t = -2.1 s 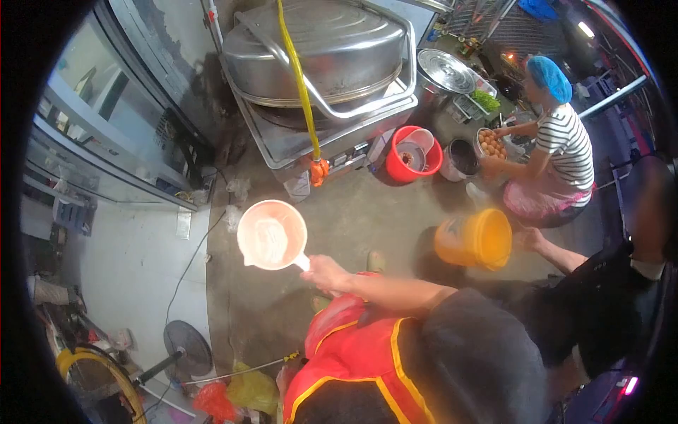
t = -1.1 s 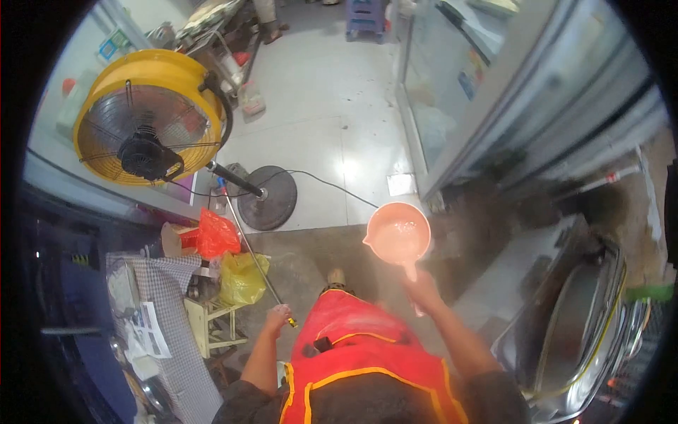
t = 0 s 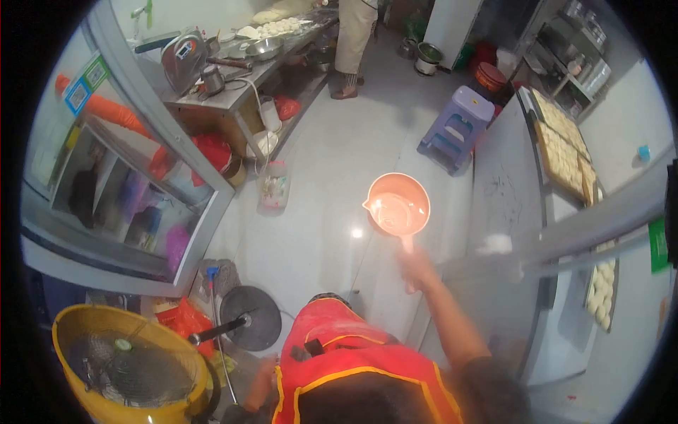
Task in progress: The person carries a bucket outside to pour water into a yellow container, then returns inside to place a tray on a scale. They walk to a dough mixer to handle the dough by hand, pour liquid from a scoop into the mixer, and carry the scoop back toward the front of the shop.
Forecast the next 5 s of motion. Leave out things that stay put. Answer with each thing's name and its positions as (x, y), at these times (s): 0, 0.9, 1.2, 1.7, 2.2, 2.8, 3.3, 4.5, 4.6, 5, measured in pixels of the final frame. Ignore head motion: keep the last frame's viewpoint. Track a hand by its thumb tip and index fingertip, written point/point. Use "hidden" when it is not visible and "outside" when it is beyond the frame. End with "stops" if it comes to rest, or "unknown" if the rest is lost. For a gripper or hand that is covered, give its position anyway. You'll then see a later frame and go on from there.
pink plastic water scoop: (398, 207) (443, 48) (438, 29) (429, 9) outside outside outside stops
left hand: (277, 360)/(277, 360) (334, 105)/(332, 107) (342, 96)/(342, 99) (372, 64)/(371, 66) (380, 31)/(380, 33) (368, 5)/(368, 7) outside outside outside outside
right hand: (399, 256)/(403, 258) (444, 59)/(445, 59) (440, 38)/(441, 38) (430, 14)/(431, 15) outside outside outside stops

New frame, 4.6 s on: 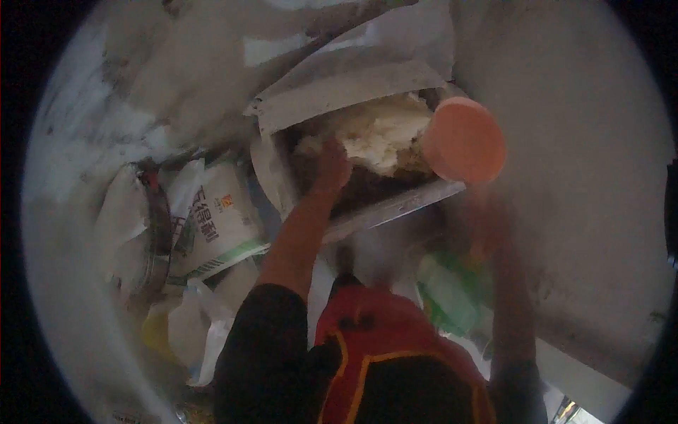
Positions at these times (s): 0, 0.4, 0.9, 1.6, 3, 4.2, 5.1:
pink plastic water scoop: (465, 142) (427, 138) (472, 133) (473, 136) (441, 153) (480, 129) (418, 145)
left hand: (348, 162)/(342, 147) (337, 177)/(333, 170) (328, 193)/(319, 176) (340, 192)/(332, 176) (267, 275)/(262, 271) (276, 299)/(279, 297) (289, 299)/(285, 297)
right hand: (466, 204)/(469, 206) (443, 198)/(447, 201) (476, 187)/(479, 182) (481, 188)/(485, 191) (455, 205)/(458, 203) (484, 181)/(484, 179) (433, 200)/(437, 199)

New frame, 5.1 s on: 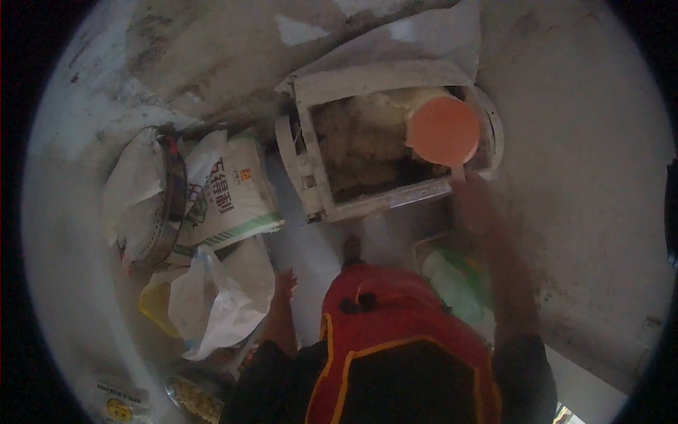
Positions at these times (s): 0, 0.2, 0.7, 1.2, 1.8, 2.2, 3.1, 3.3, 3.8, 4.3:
pink plastic water scoop: (445, 132) (434, 133) (465, 128) (493, 124) (477, 135) (457, 125) (437, 296) (411, 298) (396, 289) (396, 288)
left hand: (296, 277)/(293, 275) (296, 277)/(295, 275) (292, 274)/(294, 273) (293, 275)/(292, 273) (294, 278)/(296, 274) (295, 280)/(294, 275) (373, 278)/(374, 271) (381, 262)/(380, 253) (388, 241)/(384, 230) (400, 244)/(403, 239)
right hand: (455, 181)/(457, 181) (445, 179)/(449, 177) (472, 175)/(473, 174) (493, 170)/(493, 175) (477, 182)/(478, 183) (465, 176)/(471, 160) (433, 326)/(429, 322) (418, 326)/(417, 324) (400, 301)/(400, 301) (400, 306)/(400, 305)

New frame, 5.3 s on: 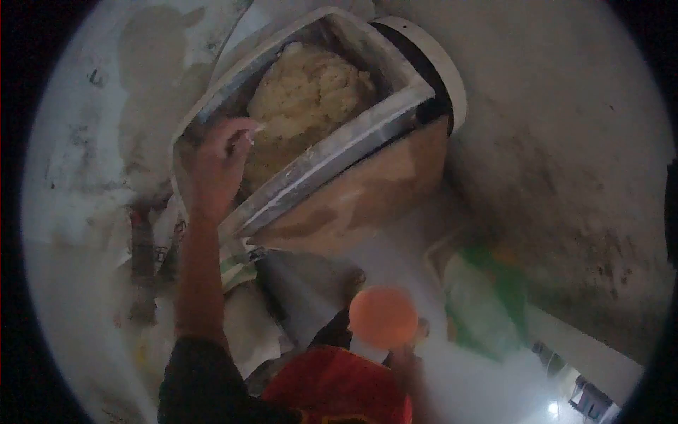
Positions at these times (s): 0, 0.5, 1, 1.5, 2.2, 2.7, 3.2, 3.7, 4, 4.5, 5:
pink plastic water scoop: (383, 318) (419, 316) (415, 316) (418, 312) (411, 318) (396, 332) (400, 316) (401, 313) (415, 305) (407, 302) (407, 301)
left hand: (242, 140)/(243, 127) (380, 204)/(382, 198) (267, 109)/(274, 89) (396, 260)/(396, 253) (405, 270)/(405, 263) (243, 164)/(243, 154) (206, 151)/(201, 146) (201, 162)/(199, 163) (202, 155)/(199, 155) (196, 174)/(185, 151) (123, 157)/(136, 142)
right hand: (393, 353)/(397, 348) (419, 355)/(423, 351) (419, 353)/(421, 346) (422, 324)/(423, 320) (410, 316)/(410, 312) (409, 378)/(414, 370) (409, 376)/(412, 365) (396, 380)/(404, 366) (410, 377)/(420, 369) (403, 374)/(413, 361) (399, 376)/(410, 363)

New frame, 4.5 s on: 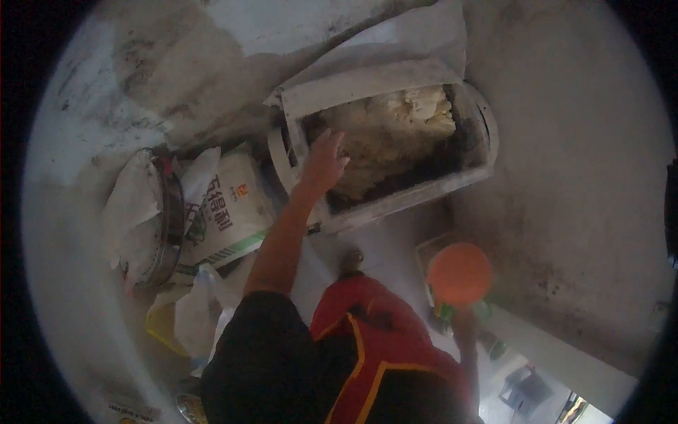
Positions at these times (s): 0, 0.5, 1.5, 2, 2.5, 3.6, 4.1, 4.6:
pink plastic water scoop: (460, 275) (461, 274) (473, 375) outside outside outside outside outside
left hand: (346, 159)/(340, 134) (342, 133)/(346, 121) (444, 374)/(447, 367) (478, 410)/(482, 405) (508, 421)/(510, 419) outside outside/(527, 423) outside
right hand: (456, 315)/(459, 308) (455, 316)/(459, 309) (450, 399)/(454, 393) outside outside outside outside outside

